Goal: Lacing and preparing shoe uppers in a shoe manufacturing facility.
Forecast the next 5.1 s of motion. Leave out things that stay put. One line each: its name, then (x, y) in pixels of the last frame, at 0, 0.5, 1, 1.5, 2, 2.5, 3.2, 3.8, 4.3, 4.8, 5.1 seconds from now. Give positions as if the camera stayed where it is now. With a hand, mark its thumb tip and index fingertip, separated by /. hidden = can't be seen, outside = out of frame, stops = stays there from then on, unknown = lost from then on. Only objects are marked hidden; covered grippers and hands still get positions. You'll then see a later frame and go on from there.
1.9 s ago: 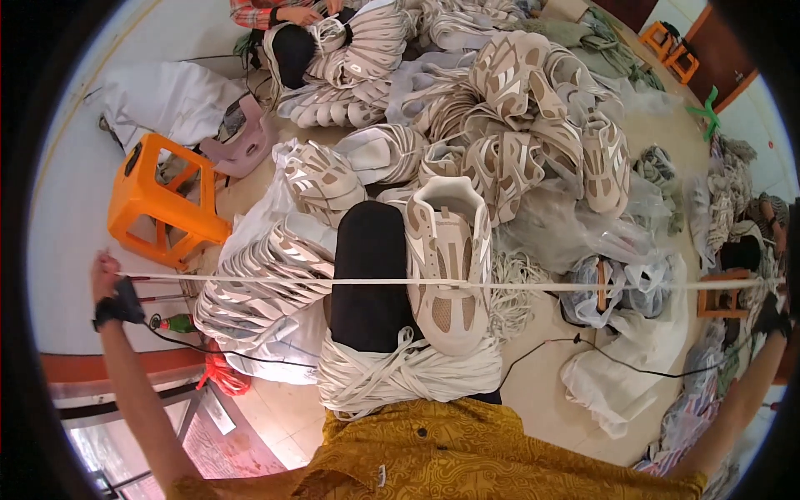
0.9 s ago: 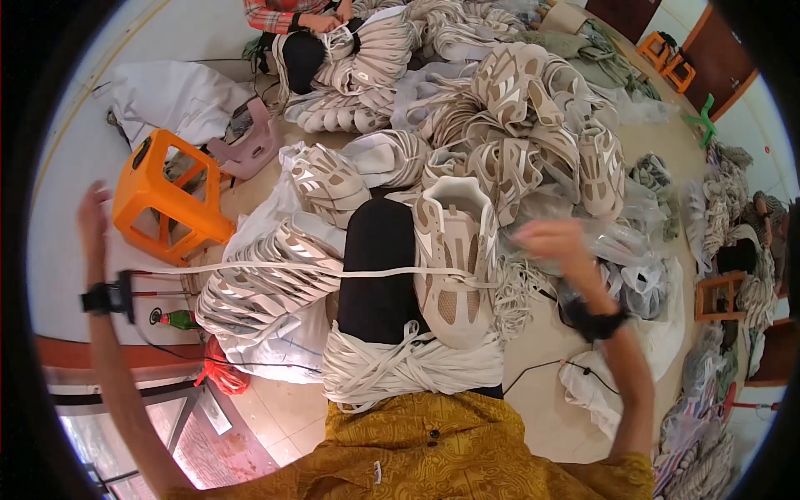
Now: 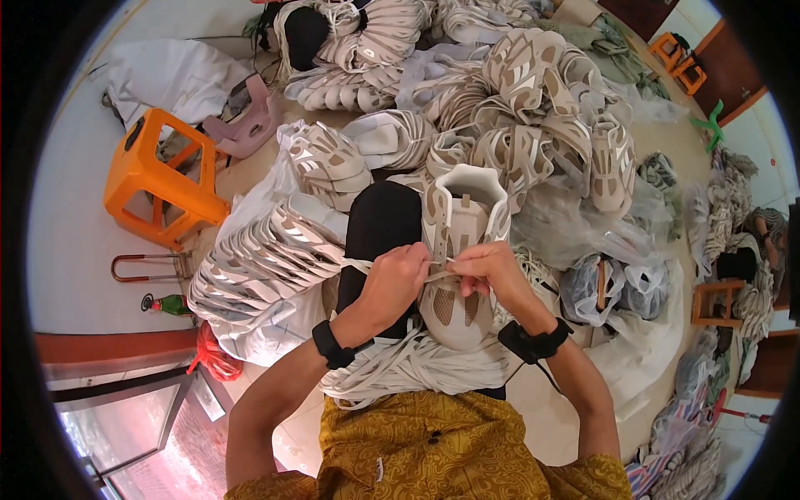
beige and white shoe upper: (462, 252) (462, 253) (461, 255) (453, 253) (450, 255) (440, 253) (450, 254) (449, 252) (459, 250) stops
flat off-white shoelace: (441, 272) (444, 272) (441, 282) (450, 284) (441, 288) (435, 283) (451, 291) (458, 291) (438, 273) (469, 259) (468, 262)
left hand: (425, 263)/(424, 260) (428, 275)/(427, 273) (425, 277)/(431, 270) (416, 267)/(409, 263) (409, 274)/(396, 278) (410, 260)/(395, 260) (454, 259)/(449, 257) (457, 270)/(454, 271) (425, 213)/(428, 208) (143, 190)/(141, 187) (252, 178)/(254, 157)
right hand: (455, 263)/(452, 272) (454, 267)/(451, 275) (454, 280)/(448, 288) (482, 284)/(479, 280) (467, 293)/(467, 285) (463, 290)/(462, 283) (472, 284)/(470, 284) (472, 285)/(477, 278) (439, 283)/(439, 257) (691, 200)/(686, 195) (617, 204)/(620, 187)

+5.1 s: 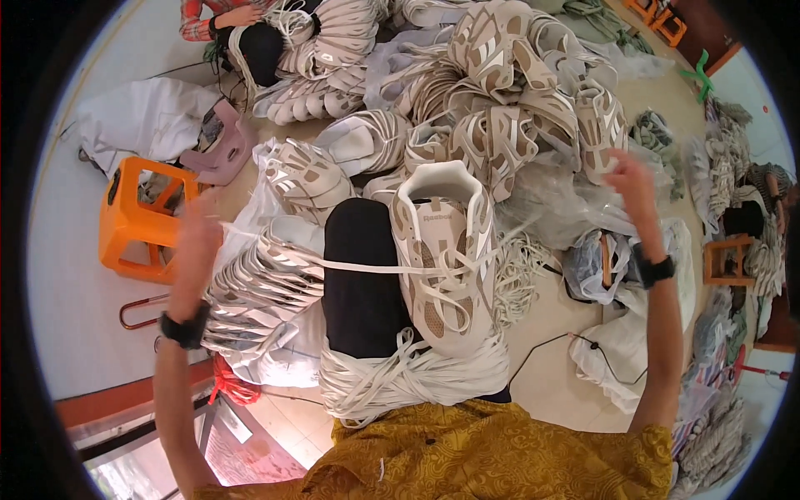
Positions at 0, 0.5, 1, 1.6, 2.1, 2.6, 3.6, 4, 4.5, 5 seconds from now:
flat off-white shoelace: (445, 272) (440, 281) (436, 277) (437, 272) (437, 275) (429, 271) (429, 287) (433, 277) stops
left hand: (219, 224)/(216, 202) (355, 310)/(368, 307) (420, 301)/(413, 300) (400, 276)/(403, 273) (405, 272)/(416, 255) (411, 293)/(417, 282) (413, 294)/(413, 286) (408, 281)/(410, 274) (410, 275)/(412, 268) (393, 268)/(387, 259)
right hand: (605, 178)/(606, 158) (513, 310)/(500, 302) (455, 265)/(446, 258) (551, 223)/(544, 213) (464, 257)/(456, 249) (451, 278)/(438, 269) (448, 293)/(427, 261) (456, 264)/(444, 248) (487, 254)/(486, 250) (475, 289)/(477, 272)

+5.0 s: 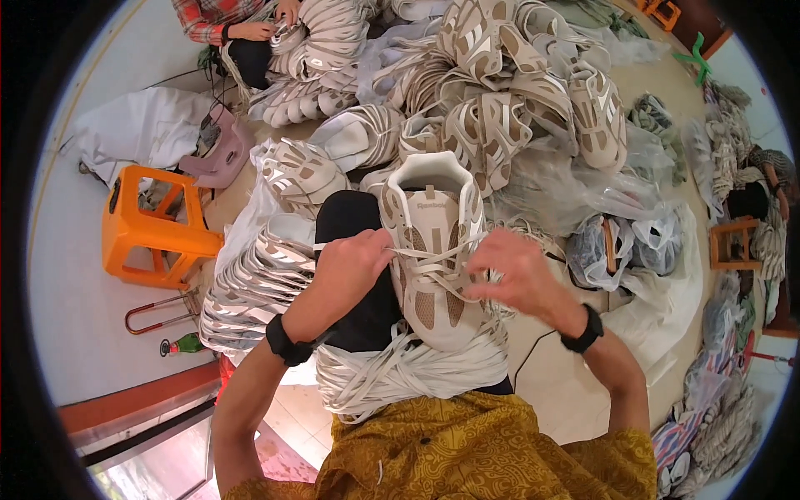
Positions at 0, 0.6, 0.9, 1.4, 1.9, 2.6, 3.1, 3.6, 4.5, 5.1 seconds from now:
flat off-white shoelace: (436, 262) (432, 260) (433, 261) (433, 263) (437, 264) (436, 258) (421, 258) (436, 258) (436, 255) (439, 251)
left hand: (390, 255)/(384, 246) (309, 217)/(313, 206) (410, 272)/(411, 257) (414, 271)/(417, 260) (417, 267)/(417, 258) (407, 259)/(407, 246) (357, 237)/(350, 233) (400, 261)/(404, 249) (354, 251)/(357, 236) (182, 200)/(192, 188)
right hand: (474, 275)/(475, 257) (455, 258)/(450, 247) (459, 256)/(454, 250) (460, 276)/(461, 273) (464, 279)/(472, 279) (472, 261)/(470, 257) (458, 248)/(456, 246) (469, 237)/(460, 230) (495, 223)/(499, 225) (542, 187)/(541, 170)

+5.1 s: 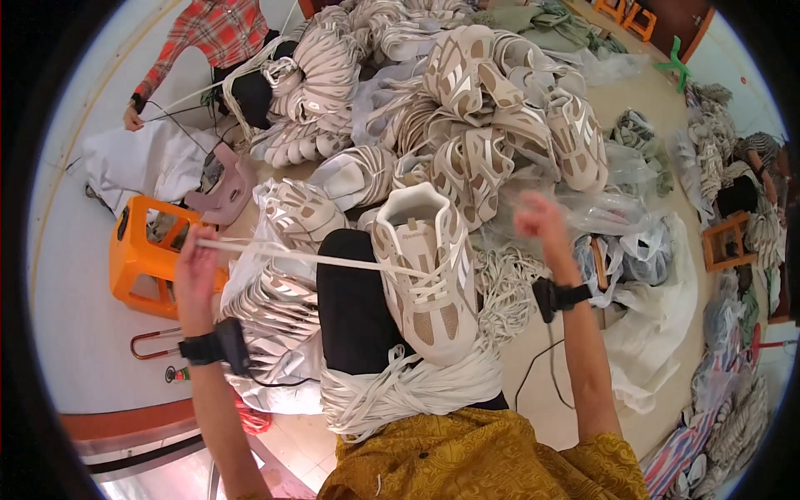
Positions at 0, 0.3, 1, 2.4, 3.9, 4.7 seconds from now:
flat off-white shoelace: (426, 280) (426, 286) (360, 283) (421, 293) (430, 292) (431, 294)
left hand: (190, 237)/(199, 226) (151, 278)/(148, 267) (79, 359)/(81, 354) (398, 297)/(399, 288) (424, 276)/(422, 281) (425, 273)/(428, 273)
right hand: (519, 214)/(518, 198) (479, 210)/(462, 209) (771, 222)/(766, 210) (431, 283)/(428, 282) (445, 290)/(442, 284) (443, 290)/(446, 285)

